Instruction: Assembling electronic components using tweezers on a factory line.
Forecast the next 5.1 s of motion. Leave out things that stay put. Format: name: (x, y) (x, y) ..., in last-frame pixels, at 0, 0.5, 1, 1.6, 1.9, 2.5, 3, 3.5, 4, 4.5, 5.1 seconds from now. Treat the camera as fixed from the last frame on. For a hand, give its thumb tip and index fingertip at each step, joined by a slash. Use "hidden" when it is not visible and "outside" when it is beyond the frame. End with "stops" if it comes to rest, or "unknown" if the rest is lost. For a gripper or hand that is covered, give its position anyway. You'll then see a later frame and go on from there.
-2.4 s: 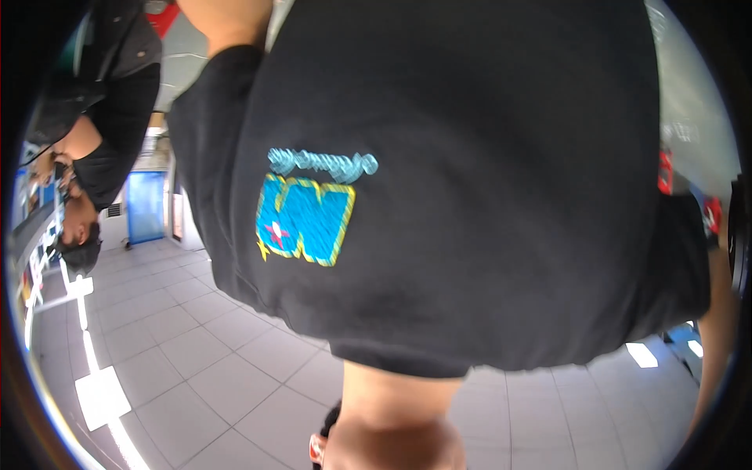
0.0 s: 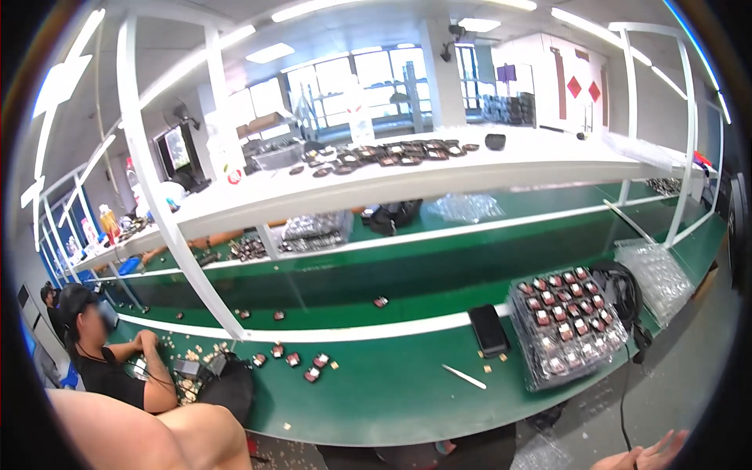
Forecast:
metal tweezers: (465, 376) (465, 376) (465, 376) (438, 347) (453, 345) (443, 368) (430, 391) (424, 391) stops
open black smartwatch case with red circuit board: (381, 302) (381, 302) (381, 302) (381, 302) (411, 301) (382, 355) (397, 376) (397, 383) (396, 384) (394, 390) (393, 391)

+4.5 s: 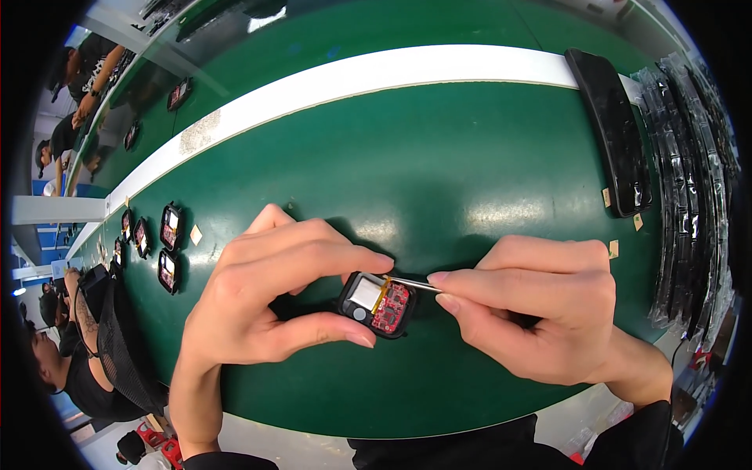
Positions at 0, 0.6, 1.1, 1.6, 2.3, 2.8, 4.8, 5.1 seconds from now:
metal tweezers: (449, 291) (446, 297) (468, 279) (432, 274) hidden hidden (532, 317) (531, 322)
open black smartwatch case with red circuit board: (377, 303) (377, 311) (373, 308) (389, 361) hidden hidden hidden hidden
open black smartwatch case with red circuit board: (179, 93) (179, 93) (179, 93) (179, 93) (179, 93) hidden (448, 315) (452, 315)
left hand: (371, 364)/(368, 263) (374, 356)/(373, 271) (375, 332)/(376, 254) (368, 308)/(400, 227) (241, 99)/(226, 62) (252, 58)/(247, 38) (456, 368)/(470, 283) (457, 368)/(464, 287)
right hand: (458, 297)/(438, 279) (452, 298)/(430, 286) (459, 285)/(457, 275) (399, 308)/(405, 253) unknown

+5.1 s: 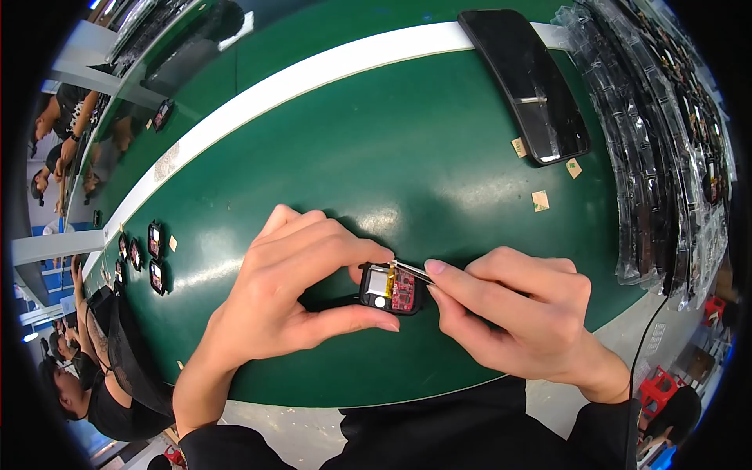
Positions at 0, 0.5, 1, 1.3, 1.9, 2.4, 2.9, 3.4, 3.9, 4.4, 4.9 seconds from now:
metal tweezers: (447, 286) (445, 289) (450, 292) (447, 292) (446, 296) (476, 277) (468, 269) (461, 262) (469, 265) (504, 259) (501, 271)
open black smartwatch case with red circuit board: (391, 288) (381, 297) (381, 299) (380, 297) (379, 300) (385, 288) (661, 270) (730, 233) stops
open black smartwatch case with red circuit board: (162, 114) (162, 114) (162, 114) (162, 114) (162, 114) (162, 114) (162, 114) (162, 114) (237, 73) (390, 204) (380, 203)
left hand: (389, 336)/(379, 257) (373, 341)/(379, 265) (374, 338)/(380, 272) (375, 339)/(379, 273) (374, 341)/(374, 274) (376, 313)/(382, 263) (634, 307)/(681, 219) (712, 217)/(731, 200) (252, 62)/(243, 47) (382, 259)/(406, 168) (363, 253)/(364, 170)
right hand: (446, 290)/(440, 271) (446, 295)/(437, 279) (443, 296)/(433, 284) (442, 298)/(435, 285) (441, 299)/(428, 288) (456, 271)/(456, 246) (469, 267)/(460, 251) (452, 269)/(442, 248) (460, 267)/(459, 248) (484, 257)/(489, 239) (481, 262)/(484, 240)

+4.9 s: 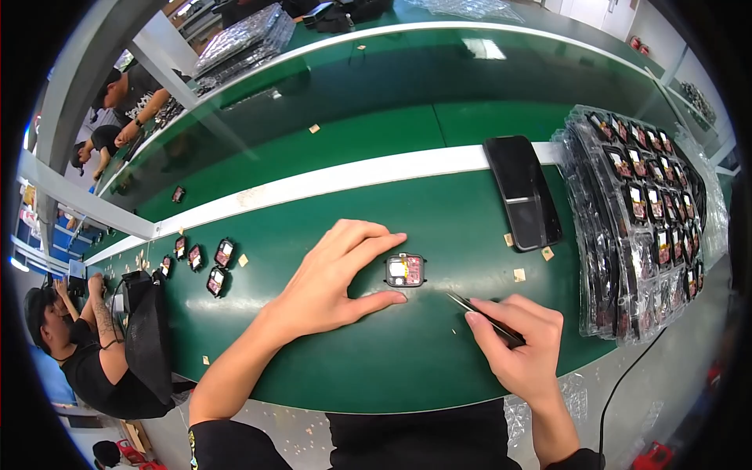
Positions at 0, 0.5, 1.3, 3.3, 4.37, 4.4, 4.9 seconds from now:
metal tweezers: (486, 320) (478, 326) (461, 328) (476, 325) (483, 320) (480, 318) (477, 319)
open black smartwatch case with red circuit board: (405, 271) (424, 322) (422, 324) (399, 322) (679, 287) stops
open black smartwatch case with red circuit board: (179, 194) (179, 194) (179, 194) (179, 194) (179, 194) (179, 194) (231, 173)
left hand: (393, 300)/(405, 244) (407, 350)/(427, 302) (412, 355)/(418, 304) (388, 340)/(396, 298) (522, 199)/(544, 163) (476, 186)/(492, 150) (252, 172)/(238, 156)
right hand: (473, 313)/(476, 298) (469, 327)/(465, 315) (461, 332)/(457, 316) (464, 319)/(467, 302) (473, 317)/(473, 306) (470, 318)/(471, 305) (466, 315)/(469, 300)

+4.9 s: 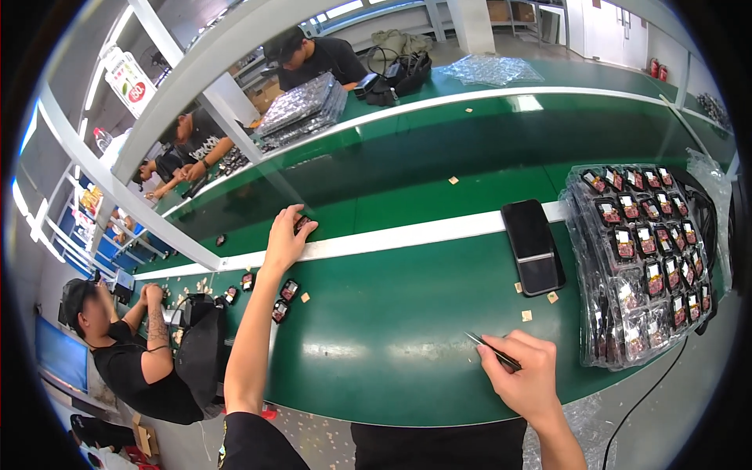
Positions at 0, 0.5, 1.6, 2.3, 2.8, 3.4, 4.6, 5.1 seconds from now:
metal tweezers: (493, 351) (505, 347) (479, 357) (475, 356) (474, 359) (475, 360) (493, 354) (484, 345)
open black smartwatch case with red circuit board: (302, 224) (439, 312) (447, 354) (444, 354) (442, 354) (443, 355) (437, 348) (654, 323)
left hand: (317, 226)/(305, 211) (428, 338)/(446, 293) (435, 384)/(443, 338) (431, 385)/(441, 339) (427, 386)/(440, 342) (431, 383)/(439, 345) (424, 366)/(436, 334) (625, 346)/(660, 304)
right hand: (485, 348)/(487, 336) (495, 343)/(497, 330) (479, 360)/(474, 348) (477, 362)/(476, 347) (475, 363)/(475, 350) (477, 365)/(475, 353) (484, 351)/(484, 336) (479, 345)/(476, 337)

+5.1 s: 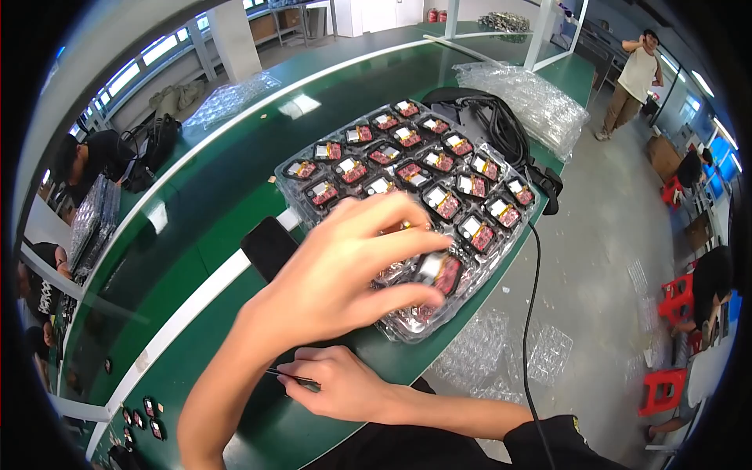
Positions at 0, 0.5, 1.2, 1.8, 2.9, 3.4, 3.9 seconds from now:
metal tweezers: (294, 378) (310, 376) (309, 374) (307, 378) (292, 392) stops
open black smartwatch case with red circuit board: (437, 274) (461, 255) stops
open black smartwatch case with red circuit board: (108, 365) (108, 365) (195, 377) (235, 386) (258, 400) (260, 406) (261, 407)
left hand: (419, 312)/(435, 249) (223, 308)/(217, 286) (216, 384)/(206, 347) (271, 404)/(249, 367) (288, 430)/(263, 390) (282, 437)/(264, 395) (282, 435)/(265, 398)
right hand: (286, 382)/(284, 375) (302, 379)/(297, 367) (301, 374)/(294, 365) (299, 379)/(291, 368) (302, 394)/(283, 384) (304, 397)/(289, 390) (303, 398)/(289, 392)

